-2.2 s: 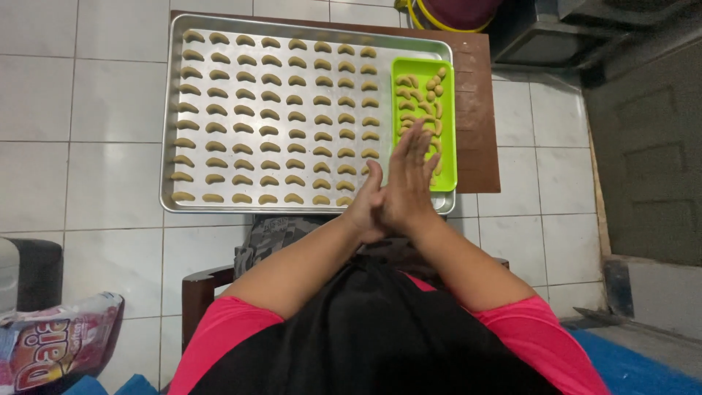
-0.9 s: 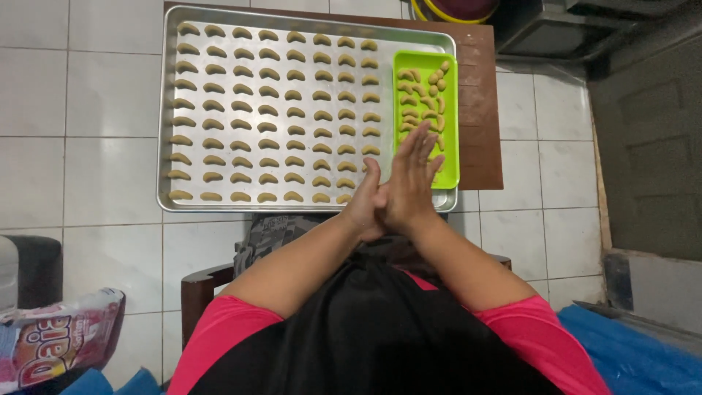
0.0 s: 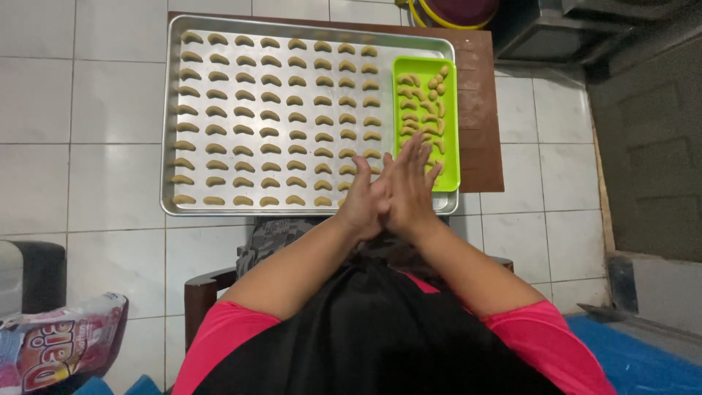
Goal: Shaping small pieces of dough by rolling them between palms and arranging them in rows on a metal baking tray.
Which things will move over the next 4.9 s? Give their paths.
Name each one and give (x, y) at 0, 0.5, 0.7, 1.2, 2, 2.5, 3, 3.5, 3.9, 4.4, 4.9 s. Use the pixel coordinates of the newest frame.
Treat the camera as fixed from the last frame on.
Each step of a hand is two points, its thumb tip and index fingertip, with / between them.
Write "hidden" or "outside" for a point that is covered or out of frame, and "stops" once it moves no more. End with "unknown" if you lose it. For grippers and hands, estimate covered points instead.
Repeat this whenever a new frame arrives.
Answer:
left hand: (352, 147)/(407, 141) (357, 241)/(388, 152) (356, 156)/(403, 155) (357, 147)/(406, 155) (353, 158)/(396, 154) (356, 148)/(403, 144) (344, 141)/(423, 145) (366, 157)/(391, 150) (402, 183)/(401, 162) (378, 159)/(375, 154) (378, 151)/(377, 147)
right hand: (371, 193)/(409, 143) (372, 214)/(407, 146) (384, 195)/(418, 132) (352, 255)/(378, 167) (377, 165)/(420, 133) (362, 239)/(387, 158) (374, 180)/(418, 121) (388, 200)/(388, 186) (392, 210)/(389, 212) (441, 161)/(446, 153) (460, 146)/(458, 138)

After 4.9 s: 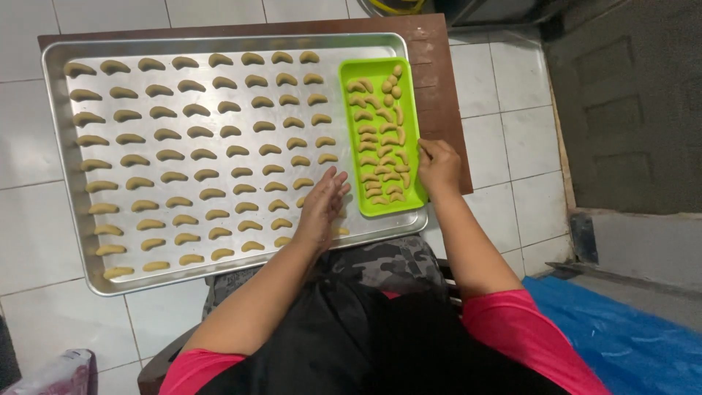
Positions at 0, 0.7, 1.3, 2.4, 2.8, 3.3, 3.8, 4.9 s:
left hand: (333, 181)/(332, 168) (329, 162)/(330, 154) (320, 267)/(303, 169) (316, 204)/(367, 186) (326, 210)/(382, 236) (295, 223)/(365, 190) (313, 332)/(345, 216) (306, 208)/(371, 189)
right hand: (422, 149)/(418, 140) (388, 95)/(391, 89) (339, 229)/(334, 167) (332, 246)/(373, 169) (324, 229)/(363, 173) (322, 258)/(344, 196) (329, 255)/(365, 185) (329, 249)/(357, 193)

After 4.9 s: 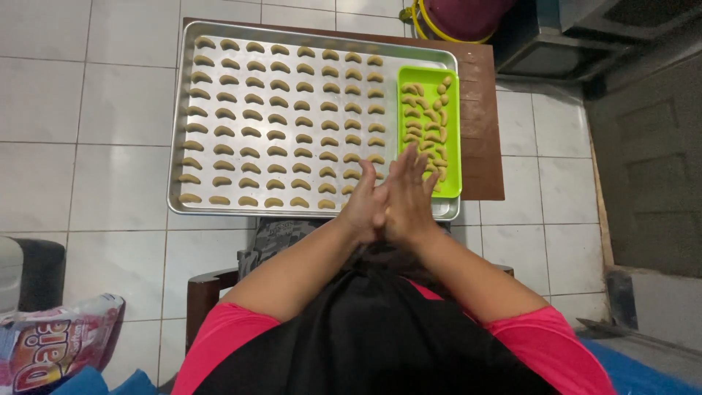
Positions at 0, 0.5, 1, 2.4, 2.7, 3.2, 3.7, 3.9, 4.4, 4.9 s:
small dough piece: hidden hidden hidden hidden (384, 189) (390, 185) (407, 170) (417, 151) hidden hidden
left hand: (362, 151)/(416, 151) (353, 243)/(388, 156) (358, 150)/(413, 147) (358, 146)/(402, 139) (359, 151)/(410, 153) (371, 152)/(395, 151) (387, 149)/(388, 137) (378, 137)/(373, 128) stops
right hand: (371, 200)/(404, 153) (370, 215)/(408, 153) (375, 188)/(414, 145) (362, 222)/(391, 151) (409, 186)/(427, 114) (389, 187)/(391, 171) (404, 172)/(407, 163) (418, 153)/(422, 144) (435, 125)/(439, 115) (437, 85)/(447, 78)

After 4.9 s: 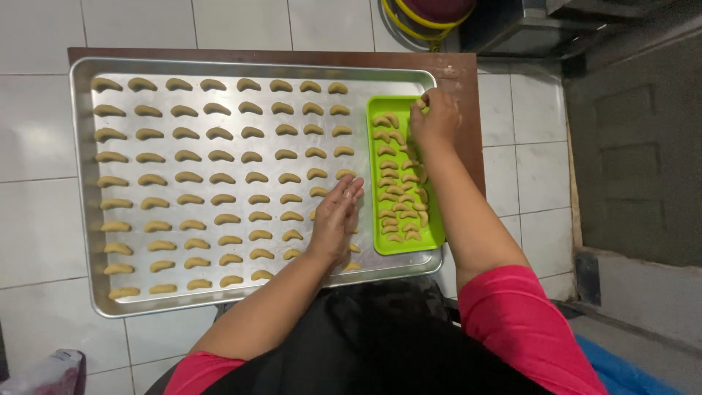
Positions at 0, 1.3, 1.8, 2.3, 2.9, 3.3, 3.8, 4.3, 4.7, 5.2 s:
left hand: (349, 191)/(347, 175) (342, 247)/(407, 223) (345, 382)/(381, 262) (340, 252)/(394, 232) (336, 251)/(394, 230) (348, 253)/(418, 262) (340, 242)/(399, 248) (344, 243)/(393, 234) (356, 243)/(397, 236) (337, 249)/(408, 239)
right hand: (413, 108)/(424, 102) (356, 289)/(394, 228) (358, 297)/(402, 222) (375, 292)/(418, 204) (366, 277)/(413, 213) (364, 300)/(409, 213) (347, 341)/(373, 252) (355, 308)/(400, 224) (338, 353)/(366, 255) (367, 267)/(404, 215)

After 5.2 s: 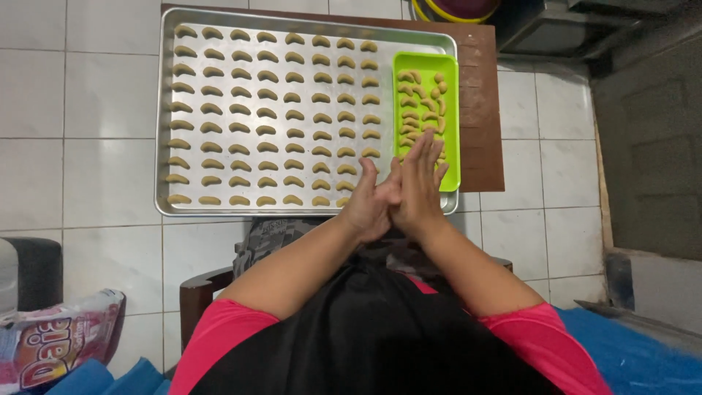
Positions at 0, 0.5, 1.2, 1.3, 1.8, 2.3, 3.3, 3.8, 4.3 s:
small dough piece: hidden hidden hidden hidden (382, 184) (387, 181) (429, 80) stops
left hand: (359, 153)/(423, 157) (364, 153)/(408, 149) (361, 154)/(413, 141) (356, 150)/(410, 172) (349, 142)/(400, 148) (393, 145)/(397, 132) (377, 131)/(362, 119) (369, 124)/(366, 119) (355, 124)/(388, 114)
right hand: (385, 181)/(420, 139) (357, 251)/(386, 164) (375, 224)/(399, 151) (383, 162)/(424, 125) (395, 187)/(416, 135) (384, 185)/(385, 173) (431, 85)/(441, 80) (436, 79)/(442, 74) (350, 192)/(366, 127)

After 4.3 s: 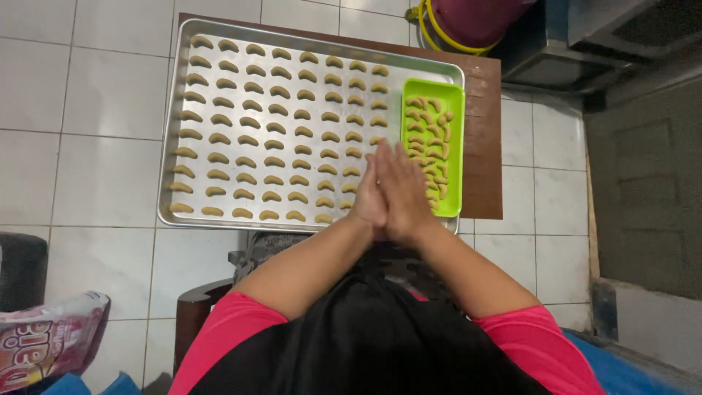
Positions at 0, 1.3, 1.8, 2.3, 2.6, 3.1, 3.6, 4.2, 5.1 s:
left hand: (369, 147)/(401, 140) (365, 182)/(405, 188) (375, 178)/(430, 197) (380, 186)/(437, 199) (382, 186)/(438, 196) (376, 193)/(407, 197) (383, 180)/(442, 201) (373, 181)/(430, 187) (374, 176)/(420, 195)
right hand: (360, 214)/(380, 152) (388, 234)/(378, 231) (362, 276)/(365, 200) (394, 230)/(432, 162) (391, 230)/(437, 161) (357, 285)/(386, 202) (384, 227)/(429, 164) (389, 228)/(426, 174) (358, 291)/(384, 204)

